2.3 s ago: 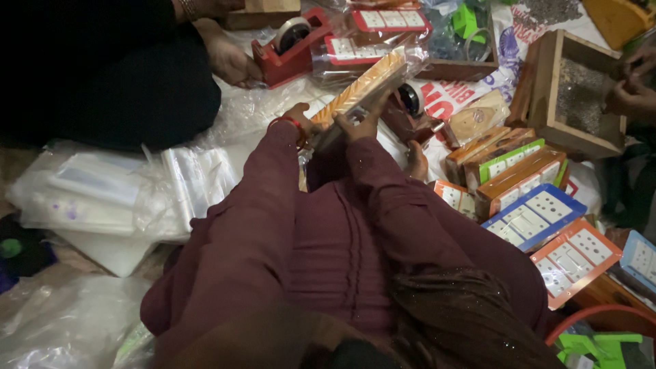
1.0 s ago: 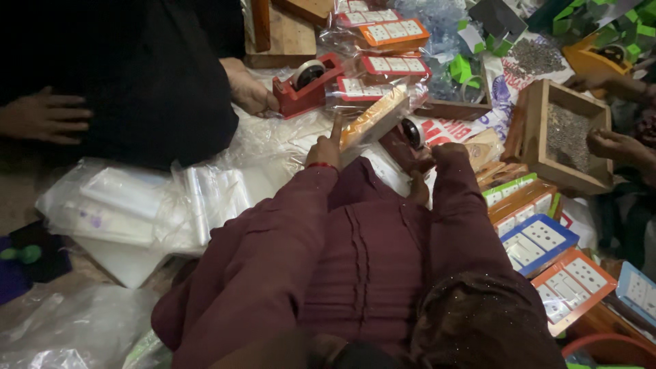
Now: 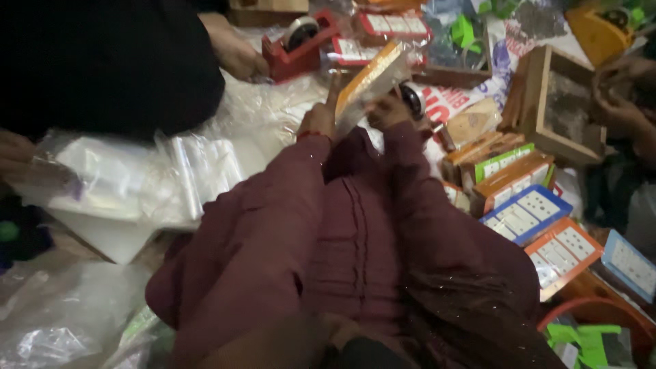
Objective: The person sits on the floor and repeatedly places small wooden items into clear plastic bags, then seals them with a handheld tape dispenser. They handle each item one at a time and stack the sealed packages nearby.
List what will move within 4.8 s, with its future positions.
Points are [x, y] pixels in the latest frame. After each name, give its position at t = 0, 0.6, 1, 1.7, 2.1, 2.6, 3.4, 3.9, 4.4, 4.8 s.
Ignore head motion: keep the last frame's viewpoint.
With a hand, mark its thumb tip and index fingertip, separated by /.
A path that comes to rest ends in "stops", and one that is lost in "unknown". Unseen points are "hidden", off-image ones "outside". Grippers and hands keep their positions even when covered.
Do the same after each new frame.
orange wooden switchboard in clear plastic bag: [367, 82] [368, 80] [364, 89] [368, 87] [400, 65] [401, 48] [386, 101] [375, 108] [379, 103] [378, 110]
left hand: [327, 120]/[335, 73] [330, 129]/[334, 83] [325, 117]/[336, 75] [357, 119]/[334, 69] [364, 101]/[369, 61] [373, 84]/[371, 56] [373, 115]/[364, 93] [364, 120]/[355, 108] [368, 118]/[369, 90] [367, 117]/[373, 88]
right hand: [364, 103]/[364, 104] [334, 114]/[345, 118] [352, 129]/[363, 130] [381, 90]/[372, 93] [385, 88]/[387, 78] [371, 88]/[415, 62] [380, 117]/[407, 83] [369, 129]/[388, 116] [366, 126]/[379, 119] [366, 131]/[364, 123]

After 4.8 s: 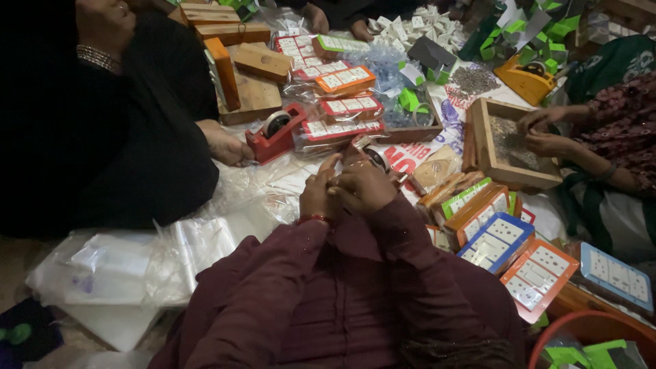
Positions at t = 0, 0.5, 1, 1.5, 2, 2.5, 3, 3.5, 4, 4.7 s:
orange wooden switchboard in clear plastic bag: [342, 172] [340, 181] [352, 179] [344, 167] [351, 151] [358, 151] [355, 154] [350, 156] [343, 154] [344, 157]
left hand: [335, 180]/[336, 156] [346, 189]/[339, 155] [344, 196]/[345, 164] [342, 186]/[328, 154] [338, 160]/[322, 139] [344, 167]/[347, 146] [352, 164]/[349, 146] [349, 156]/[343, 140] [353, 160]/[339, 136] [356, 166]/[342, 137]
right hand: [333, 191]/[332, 185] [339, 181]/[340, 188] [363, 175]/[365, 166] [398, 152]/[398, 136] [373, 156]/[381, 142] [376, 154]/[380, 143] [372, 153]/[375, 143] [362, 161]/[367, 140] [353, 166]/[360, 137] [361, 170]/[352, 147]

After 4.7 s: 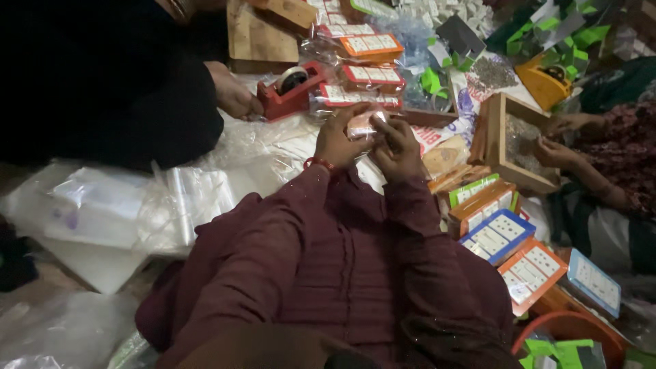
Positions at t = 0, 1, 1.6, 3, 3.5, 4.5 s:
left hand: [376, 140]/[367, 106] [375, 155]/[368, 99] [365, 141]/[370, 104] [366, 134]/[374, 111] [373, 133]/[373, 119] [379, 128]/[381, 118]
right hand: [380, 144]/[376, 119] [369, 151]/[367, 131] [379, 142]/[379, 122] [368, 138]/[371, 135] [403, 164]/[411, 162] [416, 174]/[415, 170]

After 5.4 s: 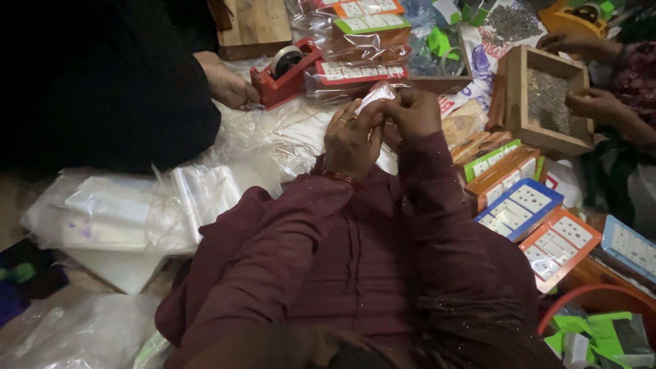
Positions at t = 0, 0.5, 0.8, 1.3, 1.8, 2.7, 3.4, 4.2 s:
orange wooden switchboard in clear plastic bag: [375, 105] [367, 98] [366, 97] [360, 141] [359, 95] [351, 108] [351, 108] [350, 99]
left hand: [379, 123]/[378, 100] [368, 111]/[355, 85] [372, 109]/[356, 78] [371, 126]/[319, 116] [376, 121]/[324, 50] [356, 110]/[320, 64] [355, 111]/[321, 64] [352, 96]/[323, 59]
right hand: [385, 100]/[388, 111] [378, 100]/[372, 109] [354, 124]/[359, 120] [364, 132]/[361, 106] [376, 116]/[383, 71] [445, 99]/[445, 98] [422, 143]/[425, 144] [359, 110]/[355, 102]

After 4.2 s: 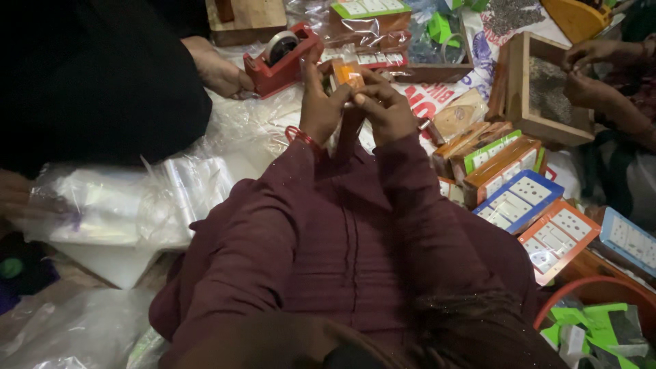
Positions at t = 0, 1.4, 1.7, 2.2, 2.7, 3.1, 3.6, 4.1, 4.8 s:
orange wooden switchboard in clear plastic bag: [348, 88] [345, 93] [348, 94] [371, 104] [382, 97] [383, 99] [382, 98] [378, 100] [384, 100]
left hand: [350, 84]/[320, 45] [350, 81]/[318, 51] [352, 76]/[332, 46] [373, 116]/[381, 66] [396, 124]/[407, 85] [392, 124]/[413, 103] [392, 121]/[397, 74] [386, 121]/[392, 72] [397, 132]/[407, 96]
right hand: [358, 100]/[353, 91] [363, 98]/[360, 82] [355, 101]/[352, 85] [385, 92]/[383, 87] [420, 107]/[426, 111] [409, 105]/[409, 111] [425, 119]/[431, 108] [427, 121]/[431, 119] [426, 126]/[429, 125]

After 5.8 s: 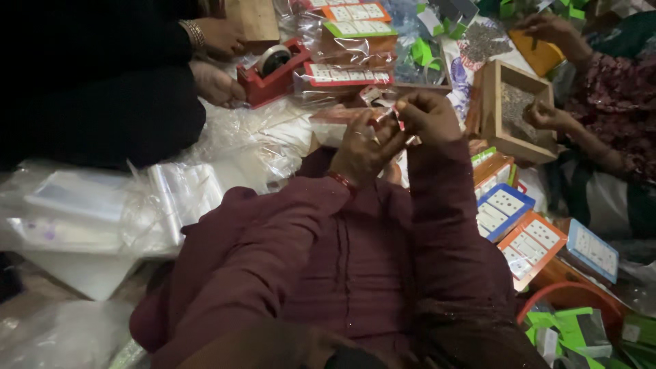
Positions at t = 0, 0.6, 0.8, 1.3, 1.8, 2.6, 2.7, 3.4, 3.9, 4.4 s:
orange wooden switchboard in clear plastic bag: [354, 127] [353, 128] [352, 128] [365, 123] [373, 115] [350, 137] [345, 131] [343, 118] stops
left hand: [396, 143]/[412, 131] [396, 150]/[410, 140] [399, 150]/[405, 137] [396, 142]/[404, 122] [381, 135]/[364, 86] [339, 156]/[341, 117] [333, 149]/[337, 107] [333, 150]/[319, 127] [333, 149]/[321, 128] [338, 143]/[330, 113]
right hand: [401, 107]/[397, 110] [393, 115]/[393, 122] [389, 113]/[390, 128] [388, 122]/[389, 137] [376, 129]/[390, 97] [366, 113]/[365, 121] [373, 110]/[369, 115] [402, 119]/[398, 126] [409, 137]/[408, 141] [412, 131]/[409, 136]

